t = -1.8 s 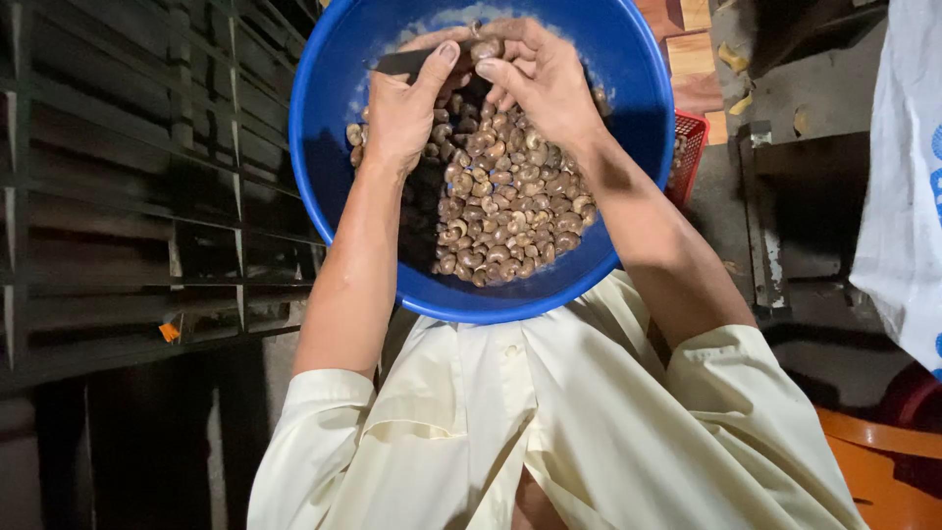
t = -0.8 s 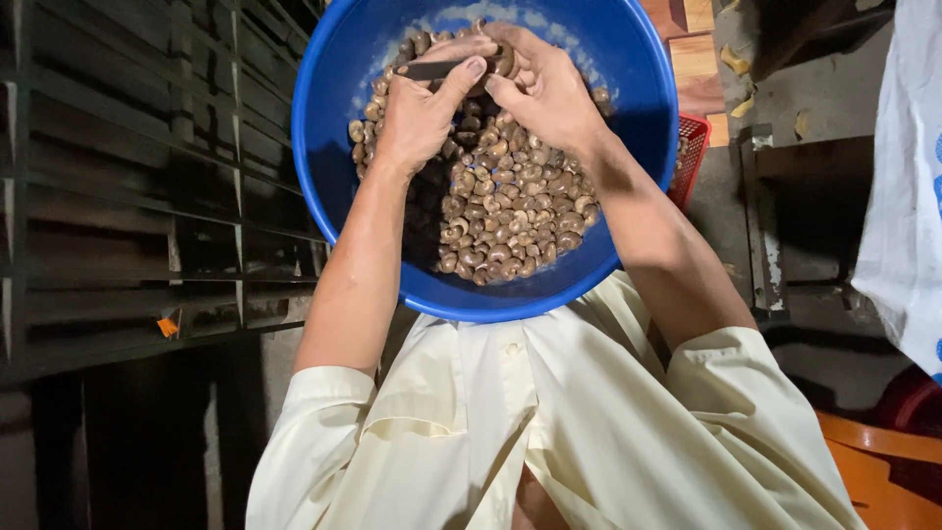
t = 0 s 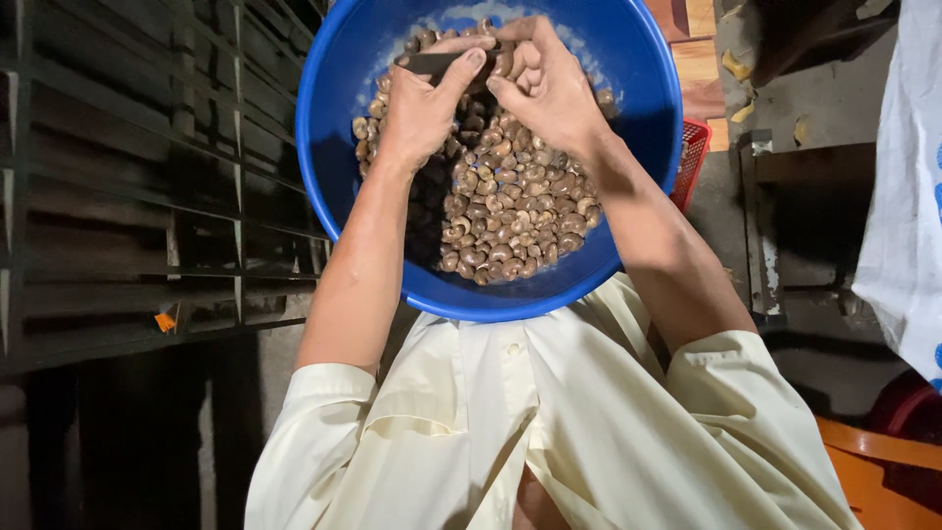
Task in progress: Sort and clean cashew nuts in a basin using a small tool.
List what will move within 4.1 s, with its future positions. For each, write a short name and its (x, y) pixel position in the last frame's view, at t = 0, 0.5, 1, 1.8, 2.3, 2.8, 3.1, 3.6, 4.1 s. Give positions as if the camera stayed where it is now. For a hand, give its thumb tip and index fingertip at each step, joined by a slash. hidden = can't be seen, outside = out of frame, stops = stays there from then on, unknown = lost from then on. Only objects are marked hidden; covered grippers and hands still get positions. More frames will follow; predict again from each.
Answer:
brown cashew nut: (502, 62) (497, 64) (495, 66) (492, 61) (497, 51) (528, 31) hidden hidden hidden
left hand: (480, 59)/(487, 41) (478, 58)/(484, 38) (474, 58)/(482, 43) (470, 57)/(479, 41) (472, 55)/(481, 37) (463, 48)/(471, 31) (463, 62)/(470, 41) (462, 67)/(468, 52) (459, 48)/(462, 34)
right hand: (497, 85)/(503, 36) (495, 92)/(496, 44) (492, 95)/(497, 49) (495, 83)/(495, 47) (515, 54)/(497, 28) (527, 37)/(524, 13) (728, 7)/outside (703, 116)/(708, 107) (508, 61)/(510, 40)

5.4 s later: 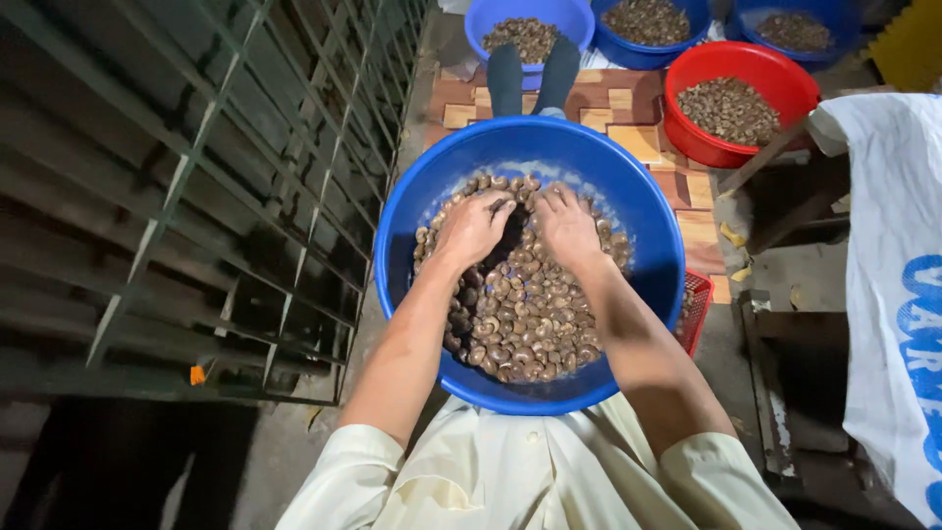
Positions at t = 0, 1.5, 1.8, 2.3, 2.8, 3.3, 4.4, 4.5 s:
small dark knife: (497, 206) (475, 200) stops
right hand: (542, 217)/(535, 196) (521, 212)/(528, 190) (521, 215)/(523, 186) (520, 216)/(520, 189) (528, 209)/(520, 188) stops

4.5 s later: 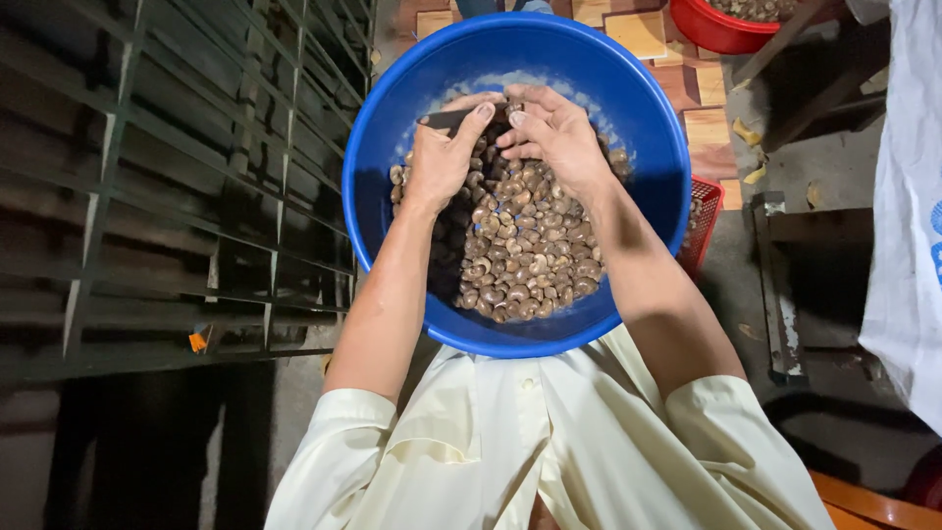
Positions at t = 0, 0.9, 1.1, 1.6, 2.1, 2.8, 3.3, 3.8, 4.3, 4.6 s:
small dark knife: (449, 119) (445, 117) (446, 117) (457, 123) (453, 122) (459, 120) stops
left hand: (486, 112)/(496, 102) (486, 110)/(494, 97) (488, 111)/(495, 95) (483, 115)/(491, 104) (481, 119)/(485, 107) (481, 115)/(483, 103) (502, 117)/(511, 107) stops
right hand: (518, 121)/(509, 91) (512, 123)/(512, 94) (516, 119)/(514, 93) (654, 66)/(660, 68) (733, 123)/(735, 115) (517, 187)/(509, 172) (533, 117)/(520, 105) (523, 132)/(517, 92) stops

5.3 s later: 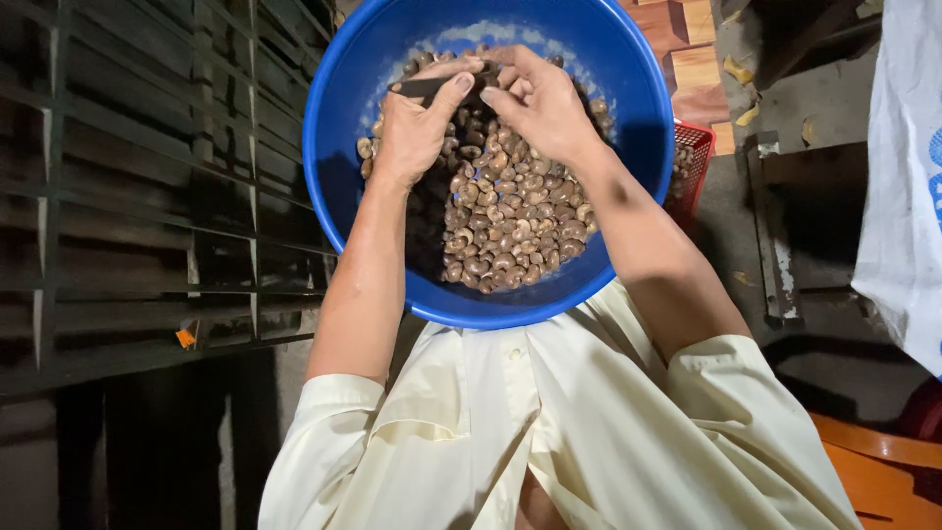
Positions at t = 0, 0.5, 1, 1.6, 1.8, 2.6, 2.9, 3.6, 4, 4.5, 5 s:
small dark knife: (425, 87) (423, 87) (417, 85) (422, 88) (422, 89) (417, 82) (437, 89) (440, 85) (447, 87) (411, 75) (411, 80)
left hand: (469, 82)/(476, 68) (463, 76)/(471, 62) (460, 74)/(470, 62) (473, 79)/(481, 62) (471, 79)/(479, 64) (456, 71)/(462, 53) (467, 81)/(474, 62) (468, 83)/(473, 67) (468, 82)/(470, 67) (447, 64)/(456, 50) (454, 68)/(464, 53)
right hand: (490, 98)/(485, 60) (490, 100)/(485, 60) (491, 93)/(491, 54) (507, 78)/(484, 49) (508, 71)/(480, 47) outside (701, 96)/(694, 93) (530, 119)/(524, 113) (506, 163)/(501, 146) (486, 49)/(477, 47) (480, 84)/(471, 50)

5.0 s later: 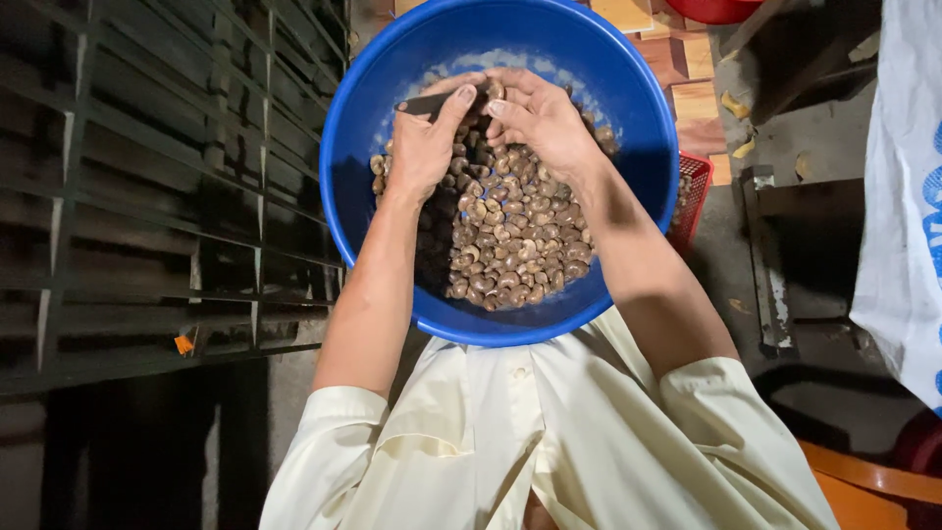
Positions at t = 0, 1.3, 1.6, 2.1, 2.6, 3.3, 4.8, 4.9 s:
right hand: (493, 109)/(485, 78) (501, 122)/(488, 73) (499, 122)/(489, 77) (492, 117)/(490, 78) (490, 121)/(500, 92) (493, 109)/(491, 71) stops

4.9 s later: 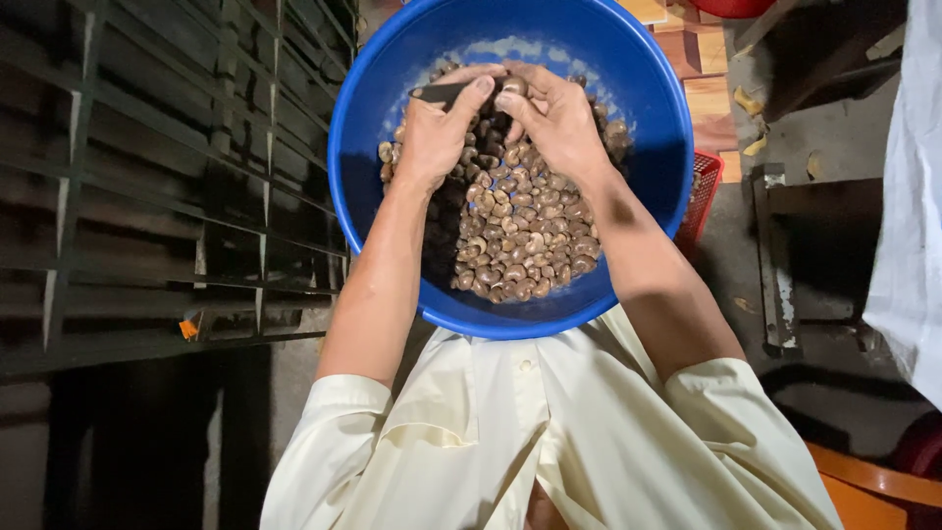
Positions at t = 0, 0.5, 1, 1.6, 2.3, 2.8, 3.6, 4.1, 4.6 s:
small dark knife: (442, 93) (443, 88) (456, 92) (463, 95) (451, 95) (447, 92) stops
right hand: (503, 103)/(505, 63) (725, 62)/(735, 42) (722, 62)/(729, 37) (553, 119)/(565, 126) (534, 78)/(522, 55) (517, 98)/(515, 56) (504, 115)/(518, 70) (502, 117)/(524, 75) (505, 107)/(529, 71)

